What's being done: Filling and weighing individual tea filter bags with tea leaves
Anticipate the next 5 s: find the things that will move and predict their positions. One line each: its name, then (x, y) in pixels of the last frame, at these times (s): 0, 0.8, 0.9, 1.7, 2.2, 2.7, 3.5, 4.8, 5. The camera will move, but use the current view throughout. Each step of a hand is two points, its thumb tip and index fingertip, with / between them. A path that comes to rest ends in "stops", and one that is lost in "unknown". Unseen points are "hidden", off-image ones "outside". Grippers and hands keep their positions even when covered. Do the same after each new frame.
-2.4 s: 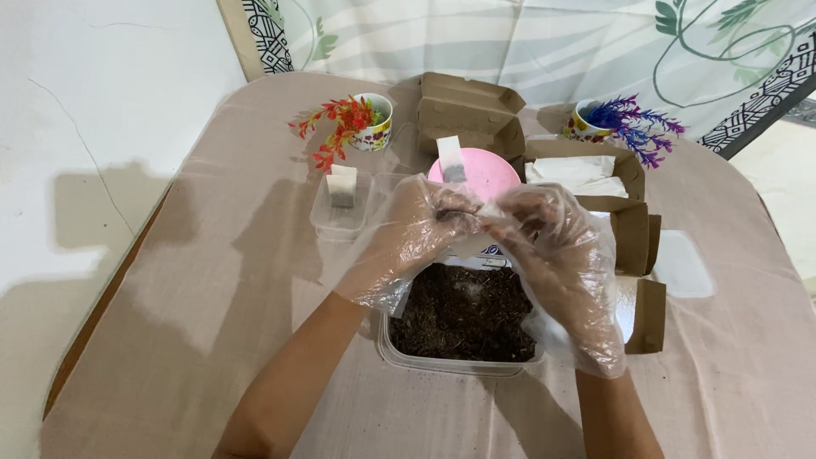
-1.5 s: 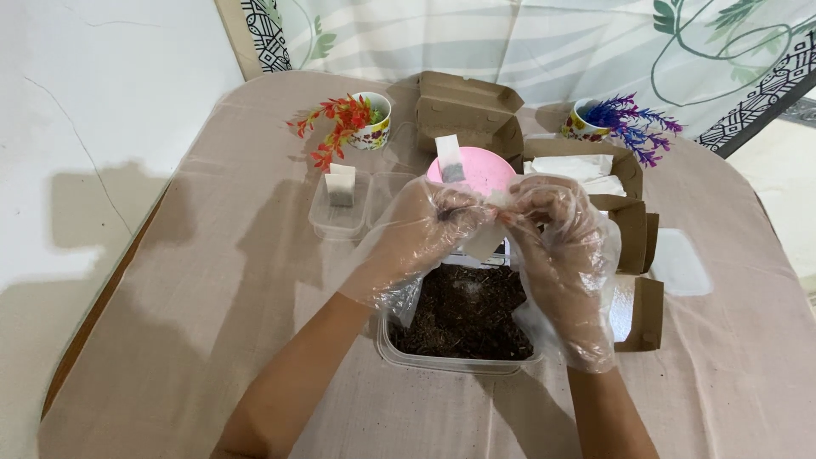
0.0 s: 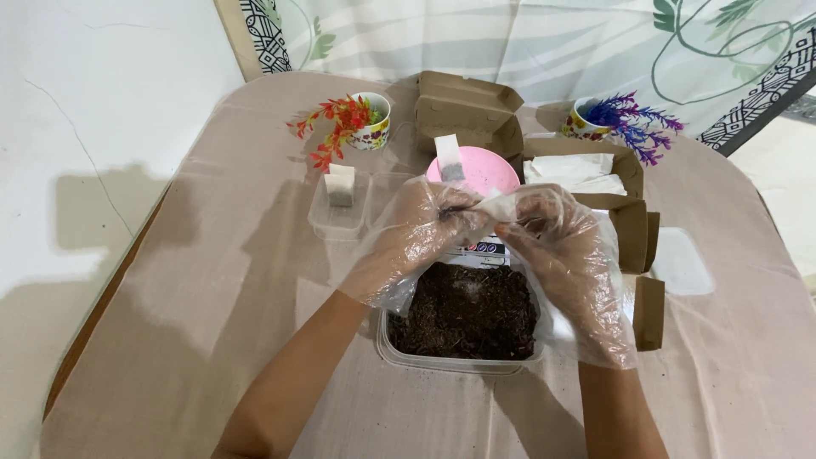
white paper tea filter bag: (497, 207) (496, 210) (502, 205) (505, 193) (495, 186) (479, 172) (480, 179) stops
left hand: (487, 206)/(485, 204) (492, 216)/(472, 220) (501, 215)/(488, 209) (471, 202)/(497, 186) (474, 187)/(479, 184) (460, 178)/(468, 174) (467, 179)/(472, 182) stops
right hand: (494, 216)/(510, 218) (479, 223)/(492, 222) (481, 219)/(495, 216) (486, 219)/(506, 216) (514, 216)/(519, 218) (515, 287)/(440, 258) (458, 305)/(454, 292) (481, 287)/(469, 279) (466, 302)/(464, 287)

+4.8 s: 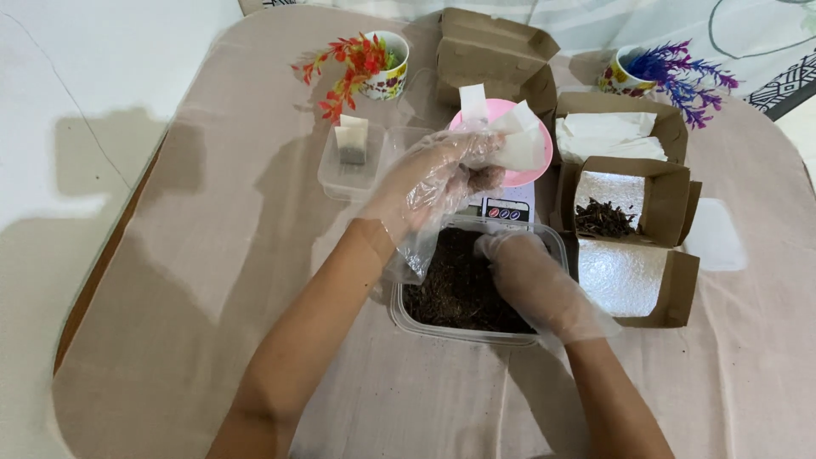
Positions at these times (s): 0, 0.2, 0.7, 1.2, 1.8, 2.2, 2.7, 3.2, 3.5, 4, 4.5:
white paper tea filter bag: (519, 139) (517, 139) (515, 138) (516, 139) (509, 138) (494, 185) (499, 216) (498, 226) (496, 224) (501, 232) (500, 231)
left hand: (491, 140)/(499, 141) (495, 140)/(502, 141) (505, 133)/(508, 142) (491, 139)/(499, 138) (492, 141)/(495, 137) (480, 186)/(479, 186) (482, 215)/(486, 218) (483, 224)/(484, 227) (487, 220)/(488, 221) (485, 228)/(485, 230) (492, 224)/(493, 230)
right hand: (502, 256)/(488, 248) (484, 272)/(482, 255) (479, 264)/(474, 255) (484, 265)/(474, 271) (493, 265)/(486, 257) (529, 247)/(519, 235) (532, 224)/(527, 212) (540, 230)/(523, 225) (557, 238)/(524, 228) (549, 243)/(527, 236) (551, 246)/(539, 234)

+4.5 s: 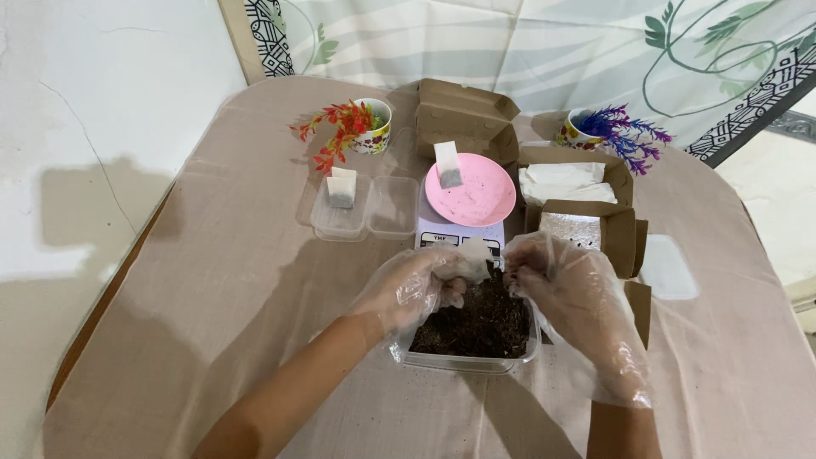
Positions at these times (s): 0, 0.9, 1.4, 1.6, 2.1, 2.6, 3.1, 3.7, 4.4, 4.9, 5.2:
white paper tea filter bag: (471, 261) (483, 257) (473, 241) (461, 230) (455, 233) (457, 238) (458, 240) (472, 260) (472, 261) (452, 240) (449, 238)
left hand: (463, 255)/(465, 261) (471, 270)/(481, 273) (451, 247)/(462, 252) (450, 233)/(459, 239) (446, 232)/(446, 242) (441, 235)/(446, 243) (444, 241)/(448, 251) (457, 258)/(458, 270) (452, 256)/(463, 266) (444, 240)/(442, 243) (441, 236)/(436, 242)
right hand: (509, 271)/(500, 262) (476, 270)/(480, 259) (482, 272)/(487, 277) (479, 275)/(476, 284) (457, 295)/(453, 293) (462, 298)/(451, 290) (486, 284)/(485, 274) (496, 270)/(491, 259) (501, 264)/(492, 260) (484, 298)/(479, 294) (482, 299)/(481, 300)

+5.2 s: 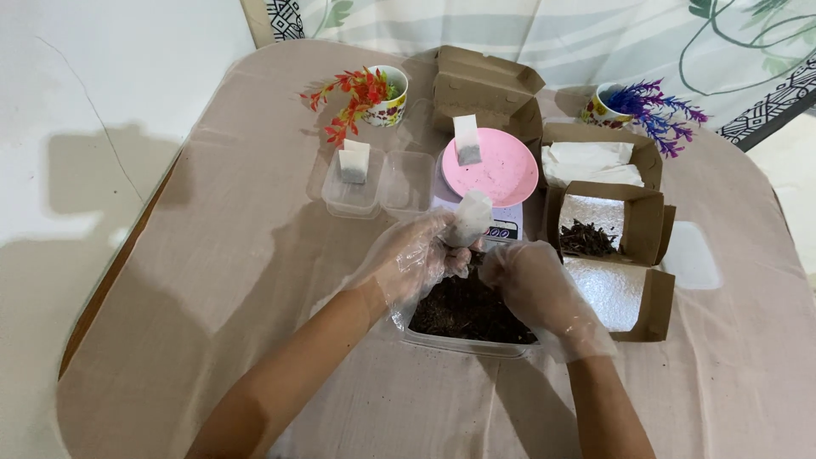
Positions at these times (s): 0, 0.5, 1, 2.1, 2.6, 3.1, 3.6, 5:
white paper tea filter bag: (471, 219) (472, 218) (492, 236) (489, 235) (494, 233) (496, 228) (498, 231) (488, 235)
left hand: (462, 217)/(455, 223) (460, 221)/(464, 222) (463, 245)/(464, 257) (486, 240)/(468, 239) (483, 228)/(473, 215) (473, 221)/(465, 201) (472, 217)/(458, 206) (434, 182)/(488, 205)
right hand: (499, 283)/(497, 284) (493, 276)/(482, 274) (496, 254)/(498, 255) (497, 261)/(503, 255) (498, 245)/(493, 244) (510, 241)/(501, 237) (514, 227)/(515, 223) (488, 234)/(496, 233)

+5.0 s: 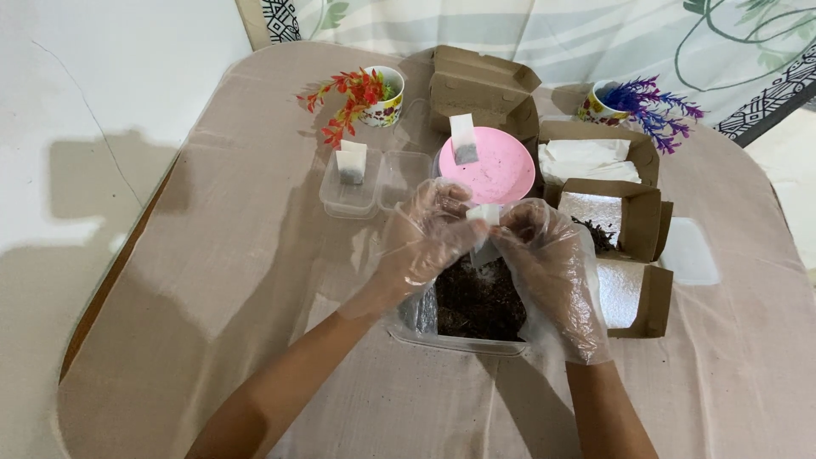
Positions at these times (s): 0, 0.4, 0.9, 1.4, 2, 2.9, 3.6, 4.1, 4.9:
white paper tea filter bag: (483, 232) (487, 239) (487, 247) (506, 236) (511, 242) (494, 227) (491, 225) (504, 221) (484, 219)
left hand: (429, 180)/(483, 202) (485, 238)/(468, 204) (485, 241)/(473, 216) (477, 252)/(476, 240) (471, 229)/(463, 231) (472, 229)/(472, 226) (470, 224)/(476, 221) (483, 237)/(471, 209) (447, 202)/(496, 203)
right hand: (483, 230)/(491, 230) (460, 251)/(467, 235) (480, 274)/(473, 257) (477, 248)/(485, 237) (493, 254)/(495, 260) (498, 248)/(494, 242) (500, 237)/(499, 234) (490, 235)/(495, 218) (503, 218)/(502, 223)

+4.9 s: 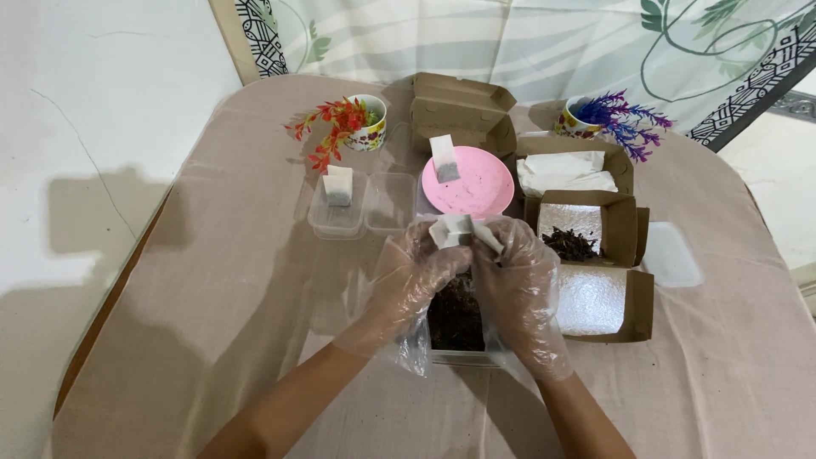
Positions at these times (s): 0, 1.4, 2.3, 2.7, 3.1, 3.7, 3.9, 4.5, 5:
white paper tea filter bag: (459, 232) (443, 233) (477, 243) (475, 247) (470, 261) (486, 238) (483, 194) (465, 158) (460, 154)
left hand: (424, 218)/(471, 217) (457, 240)/(448, 241) (465, 263)/(457, 241) (475, 267)/(468, 250) (469, 284)/(470, 268) (443, 271)/(445, 272) (446, 266)/(443, 268) (441, 269)/(438, 271) (439, 256)/(429, 266)
right hand: (476, 231)/(475, 235) (453, 240)/(455, 224) (486, 236)/(489, 229) (475, 249)/(478, 233) (462, 263)/(463, 262) (502, 248)/(497, 235) (490, 193)/(492, 192) (472, 140)/(471, 137) (479, 237)/(480, 240)

